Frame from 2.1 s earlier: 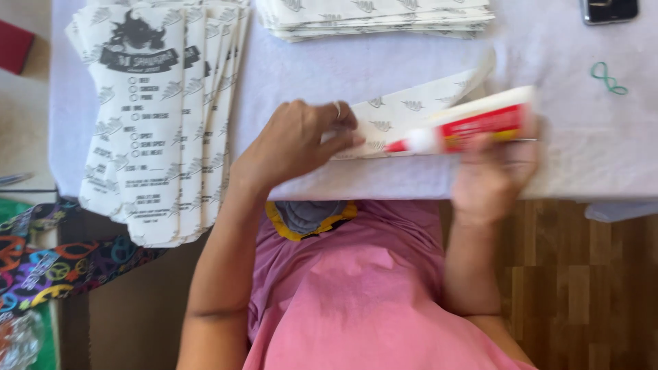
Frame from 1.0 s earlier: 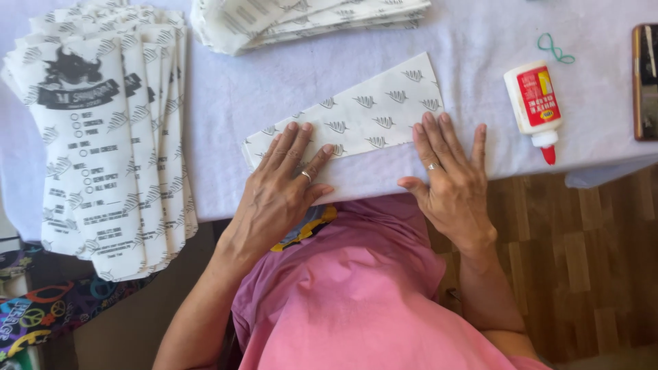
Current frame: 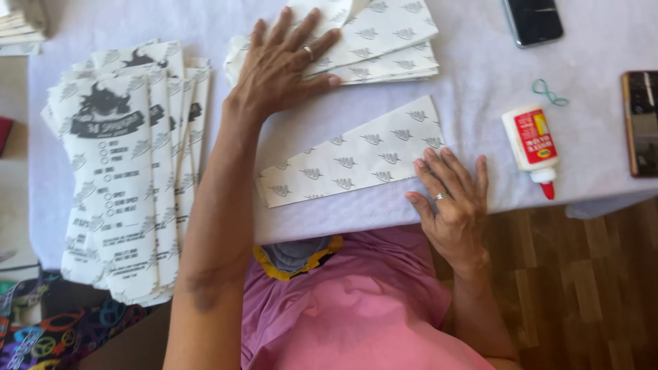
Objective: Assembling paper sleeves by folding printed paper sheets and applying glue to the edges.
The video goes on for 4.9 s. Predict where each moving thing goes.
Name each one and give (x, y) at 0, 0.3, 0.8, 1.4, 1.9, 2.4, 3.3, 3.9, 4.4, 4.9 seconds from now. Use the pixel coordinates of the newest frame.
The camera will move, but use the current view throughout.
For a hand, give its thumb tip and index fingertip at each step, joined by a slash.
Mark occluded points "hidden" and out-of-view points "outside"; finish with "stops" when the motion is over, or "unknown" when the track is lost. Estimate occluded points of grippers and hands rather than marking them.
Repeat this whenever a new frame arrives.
white glue bottle with red nozzle: (532, 145) (532, 145) (532, 145) (532, 145) (532, 145) (532, 145) (532, 145) (532, 145) (533, 140) (458, 165)
printed paper sleeve: (355, 159) (355, 159) (355, 159) (355, 159) (355, 159) (354, 155) (346, 209) (134, 165) (139, 179) (139, 179)
printed paper sleeve: (344, 31) (343, 34) (343, 44) (340, 38) (336, 48) (336, 48) (319, 52) (341, 151) (351, 149) (352, 152)
left hand: (341, 79)/(338, 29) (340, 80)/(342, 41) (354, 97)/(344, 41) (348, 84)/(325, 41) (367, 104)/(352, 58) (358, 234)/(339, 183) (332, 234)/(341, 208) (158, 189)/(145, 180) (329, 185)/(325, 162) (317, 163)/(307, 169)
right hand: (407, 192)/(416, 164) (409, 188)/(416, 163) (409, 187)/(417, 162) (411, 186)/(417, 163) (410, 186)/(417, 163) (411, 188)/(419, 161) (386, 73)/(377, 42) (389, 160)/(381, 152) (522, 149)/(559, 120) (451, 173)/(483, 161)

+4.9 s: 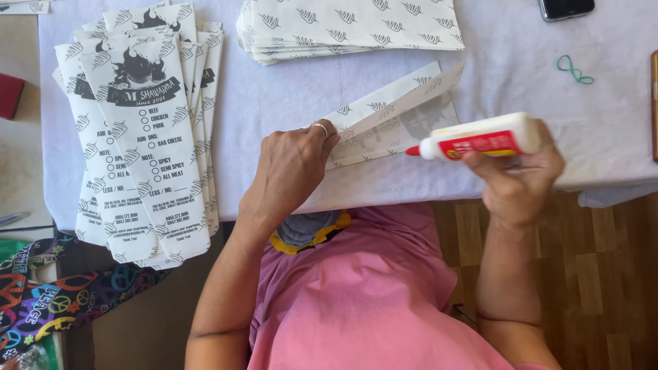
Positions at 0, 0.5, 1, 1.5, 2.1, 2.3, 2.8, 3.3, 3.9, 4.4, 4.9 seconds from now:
white glue bottle with red nozzle: (478, 141) (546, 128) (473, 137) (334, 158) (537, 116) (538, 112) (538, 112) (538, 112) (536, 111) (536, 138) (497, 139)
printed paper sleeve: (370, 123) (378, 121) (374, 122) (371, 112) (367, 124) (369, 121) (367, 120) (283, 154) (155, 141) stops
printed paper sleeve: (355, 18) (355, 18) (355, 18) (355, 18) (355, 18) (355, 18) (355, 18) (353, 17) (363, 127) (370, 125) (375, 125)
left hand: (332, 136)/(321, 142) (331, 133)/(319, 139) (325, 124)/(316, 135) (319, 116)/(320, 123) (346, 190)/(353, 152) (349, 191)/(354, 154) (356, 211)/(352, 153) (235, 187)/(237, 189) (299, 153)/(295, 138) (331, 146)/(330, 149) (329, 132)/(313, 141)
right hand: (470, 150)/(503, 138) (532, 133)/(572, 119) (464, 145)/(495, 131) (333, 176)/(354, 151) (556, 105)/(579, 84) (459, 143)/(479, 111) (455, 152)/(479, 115) (397, 58)/(383, 21) (514, 120)/(548, 95) (527, 145)/(563, 127) (486, 145)/(523, 142)

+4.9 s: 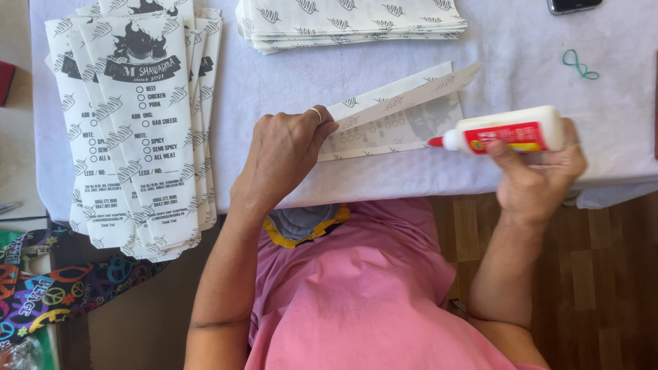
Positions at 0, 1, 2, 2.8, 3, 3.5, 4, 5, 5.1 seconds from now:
white glue bottle with red nozzle: (502, 133) (360, 148) (535, 115) stops
printed paper sleeve: (378, 117) (379, 107) (370, 118) (367, 112) (365, 116) (362, 126) (359, 129) (365, 131) (366, 132)
left hand: (331, 123)/(315, 133) (317, 108)/(317, 115) (329, 157)/(333, 156) (297, 189)/(306, 161) (292, 183)/(278, 176) (371, 205)/(365, 154) (355, 210)/(334, 156) (379, 208)/(349, 126) (377, 205)/(350, 130)
right hand: (490, 139)/(528, 137) (351, 166)/(380, 142) (429, 143)/(427, 141) (400, 187)/(418, 130) (420, 175)/(444, 125) (389, 174)/(401, 126) (400, 138)/(429, 76) (404, 135)/(434, 76) (424, 122)/(443, 77)

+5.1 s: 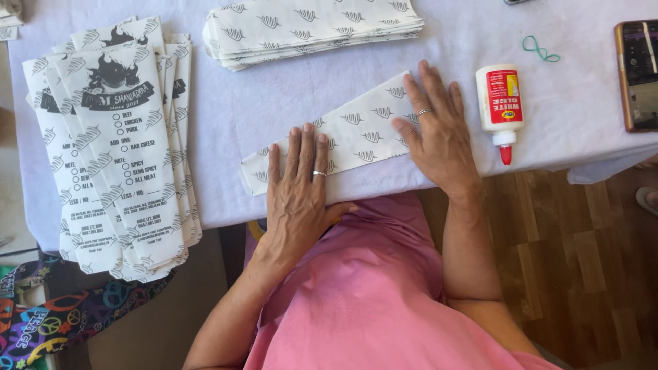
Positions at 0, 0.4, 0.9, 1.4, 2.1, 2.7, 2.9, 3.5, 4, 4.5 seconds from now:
white glue bottle with red nozzle: (500, 105) (500, 105) (500, 105) (500, 105) (500, 105) (542, 99) (526, 135) (506, 131) (499, 130) (360, 155)
printed paper sleeve: (341, 137) (336, 178) (109, 162) (128, 155) (123, 164) stops
printed paper sleeve: (314, 21) (314, 21) (314, 21) (308, 15) (330, 130) (349, 127) (345, 124) (351, 126) (358, 123) (348, 120)
left hand: (360, 207)/(323, 136) (309, 249)/(308, 194) (106, 209)/(59, 173) (136, 183)/(100, 158) (312, 172)/(306, 153) (327, 165)/(323, 146) (316, 157)/(319, 153) (309, 137)/(298, 146) (307, 131)/(294, 141) (300, 122)/(296, 131)
right hand: (394, 121)/(408, 77) (435, 109)/(425, 81) (423, 107)/(422, 87) (365, 52)/(354, 15) (414, 129)/(428, 102) (529, 117)/(546, 104) (518, 141)/(539, 124) (497, 134)/(529, 121) (493, 134)/(522, 120) (354, 171)/(381, 146)

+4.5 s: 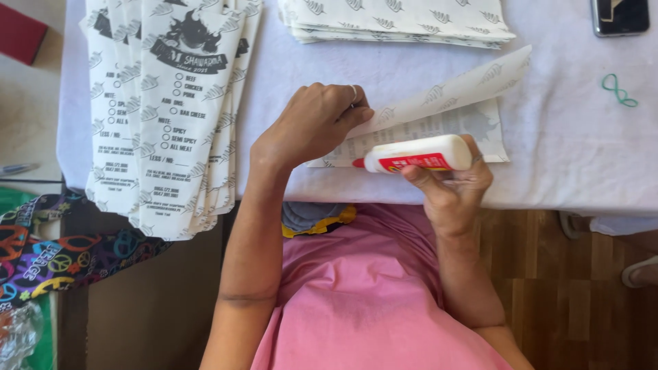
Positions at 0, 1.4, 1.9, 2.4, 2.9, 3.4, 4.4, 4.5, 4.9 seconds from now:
white glue bottle with red nozzle: (416, 156) (582, 129) stops
printed paper sleeve: (416, 118) (405, 125) (407, 124) (405, 125) (402, 124) (405, 126) (403, 131) (403, 156) (228, 91)
printed paper sleeve: (396, 12) (396, 12) (396, 12) (396, 12) (396, 12) (396, 12) (396, 12) (396, 12) outside
left hand: (364, 109)/(356, 118) (371, 158)/(376, 160) (364, 167)/(374, 155) (344, 181)/(343, 155) (344, 176)/(343, 155) (416, 146)/(410, 99) (394, 198)/(401, 151) (379, 188)/(392, 172) (194, 119)/(151, 94)
right hand: (404, 172)/(440, 152) (470, 153)/(468, 153) (471, 152)/(470, 151) (468, 151)/(470, 152) (420, 153)/(434, 90) (427, 156)/(439, 87) (513, 126)/(477, 101) (514, 103)/(488, 86) (432, 39)/(427, 3)

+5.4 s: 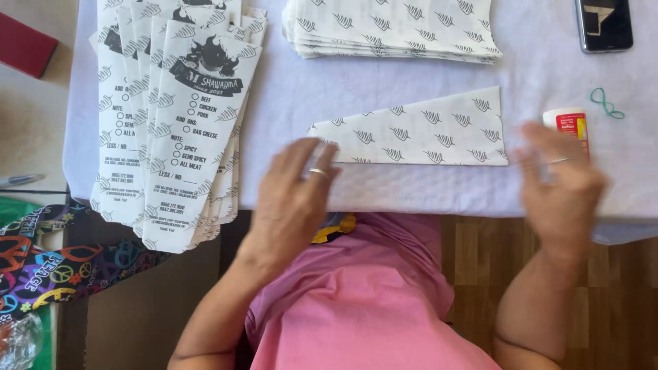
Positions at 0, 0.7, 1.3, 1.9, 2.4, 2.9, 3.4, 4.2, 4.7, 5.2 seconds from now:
white glue bottle with red nozzle: (566, 134) (584, 176) (562, 168) (537, 168) (389, 162) (582, 146) (570, 148) stops
left hand: (327, 162)/(325, 140) (364, 150)/(376, 147) (368, 133)/(356, 140) (369, 127)/(357, 135) (367, 118)/(359, 126) (377, 163)/(382, 156) (370, 160)/(375, 162) (326, 162)/(341, 161) (352, 181)/(355, 163) (370, 164)/(352, 172)
right hand: (506, 155)/(519, 130) (570, 182)/(614, 165) (547, 170)/(587, 166) (527, 173)/(563, 164) (378, 179)/(411, 156) (583, 141)/(589, 135) (483, 164)/(484, 163) (459, 164)/(457, 163) (420, 147)/(421, 141) (412, 165)/(421, 104)

